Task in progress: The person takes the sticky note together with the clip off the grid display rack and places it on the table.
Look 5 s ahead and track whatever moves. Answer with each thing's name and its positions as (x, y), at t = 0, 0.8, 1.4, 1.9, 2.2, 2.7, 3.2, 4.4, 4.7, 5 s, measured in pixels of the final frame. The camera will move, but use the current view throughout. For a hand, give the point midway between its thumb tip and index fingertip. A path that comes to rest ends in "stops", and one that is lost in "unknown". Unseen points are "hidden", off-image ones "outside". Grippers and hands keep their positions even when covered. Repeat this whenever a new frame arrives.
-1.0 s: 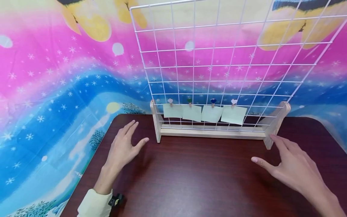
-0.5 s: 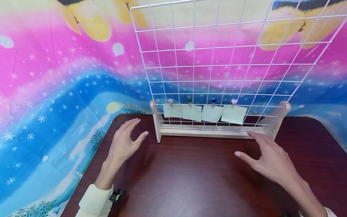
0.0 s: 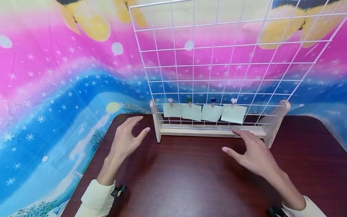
left hand: (147, 123) (154, 115) (164, 106) (168, 102) (169, 101) (173, 101) stops
right hand: (230, 138) (212, 133) (202, 129) (197, 127) (194, 126) (188, 124) (184, 122) (182, 120) (182, 119) (182, 117)

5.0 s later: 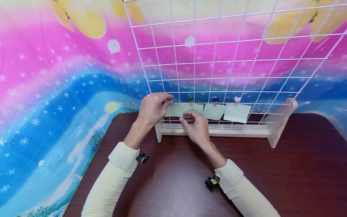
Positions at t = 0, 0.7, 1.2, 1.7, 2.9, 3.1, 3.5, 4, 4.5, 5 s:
pale green sticky note: (175, 110) (173, 111) (173, 118) (183, 127) (211, 147) (216, 152) (222, 161) (227, 167) (229, 169) (228, 170)
wooden clip with pale heart: (171, 101) (169, 100) (168, 104) (168, 114) (171, 138) (169, 143) (174, 155) (177, 160) (174, 163) (173, 162)
left hand: (174, 99) (172, 95) (169, 100) (167, 110) (171, 133) (170, 139) (175, 150) (178, 156) (177, 158) (177, 155)
right hand: (183, 117) (181, 117) (182, 125) (191, 134) (219, 154) (225, 159) (232, 168) (238, 174) (240, 175) (238, 169)

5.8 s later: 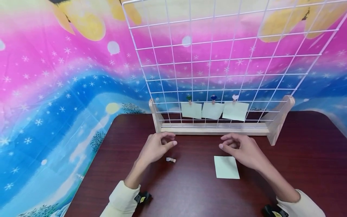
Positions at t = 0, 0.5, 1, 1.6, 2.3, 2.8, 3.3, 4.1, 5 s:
left hand: (177, 140) (180, 131) (186, 120) (190, 107) (192, 97) (194, 97) (193, 96) (193, 97) (190, 95)
right hand: (222, 143) (218, 135) (212, 129) (208, 121) (202, 116) stops

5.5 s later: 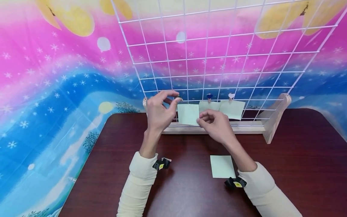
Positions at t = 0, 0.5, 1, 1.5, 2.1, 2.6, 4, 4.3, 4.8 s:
pale green sticky note: (188, 115) (196, 119) (210, 130) (221, 138) (234, 149) (242, 154) (248, 167) stops
wooden clip with green heart: (179, 99) (182, 105) (180, 117) (172, 127) (166, 138) (163, 148) (158, 167) stops
left hand: (181, 95) (183, 102) (180, 114) (172, 125) (166, 137) (163, 146) (159, 162) (159, 158) (161, 145)
right hand: (200, 119) (208, 125) (222, 134) (233, 144) (246, 153) (255, 160) (264, 166) (263, 162) (251, 150)

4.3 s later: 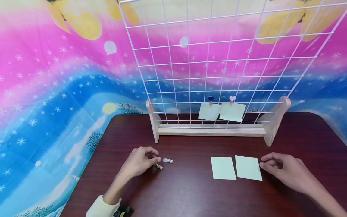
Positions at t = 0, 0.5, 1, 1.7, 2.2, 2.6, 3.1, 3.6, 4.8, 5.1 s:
pale green sticky note: (209, 112) (209, 112) (209, 112) (209, 112) (209, 112) (209, 112) (209, 112) (209, 112) (216, 112) (215, 112)
left hand: (161, 158) (163, 146) (173, 135) (190, 123) (199, 113) (208, 105) (217, 100) (218, 99) (212, 98) (211, 95)
right hand: (263, 164) (251, 152) (240, 142) (229, 128) (223, 122) (221, 119) stops

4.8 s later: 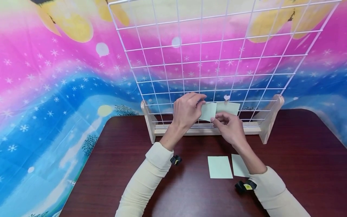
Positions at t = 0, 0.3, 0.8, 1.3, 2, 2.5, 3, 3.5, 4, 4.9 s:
pale green sticky note: (208, 112) (207, 112) (208, 114) (214, 117) (227, 128) (236, 134) (244, 142) (259, 151) (269, 162) (272, 168)
wooden clip with blue heart: (203, 101) (202, 99) (198, 104) (191, 112) (179, 127) (172, 134) (162, 144) (154, 156) (149, 169) (147, 172)
left hand: (207, 98) (205, 95) (199, 100) (192, 108) (180, 123) (171, 130) (162, 141) (153, 153) (149, 165) (147, 167)
right hand: (214, 118) (215, 119) (217, 122) (223, 126) (237, 136) (245, 142) (254, 150) (269, 160) (281, 166) (286, 177)

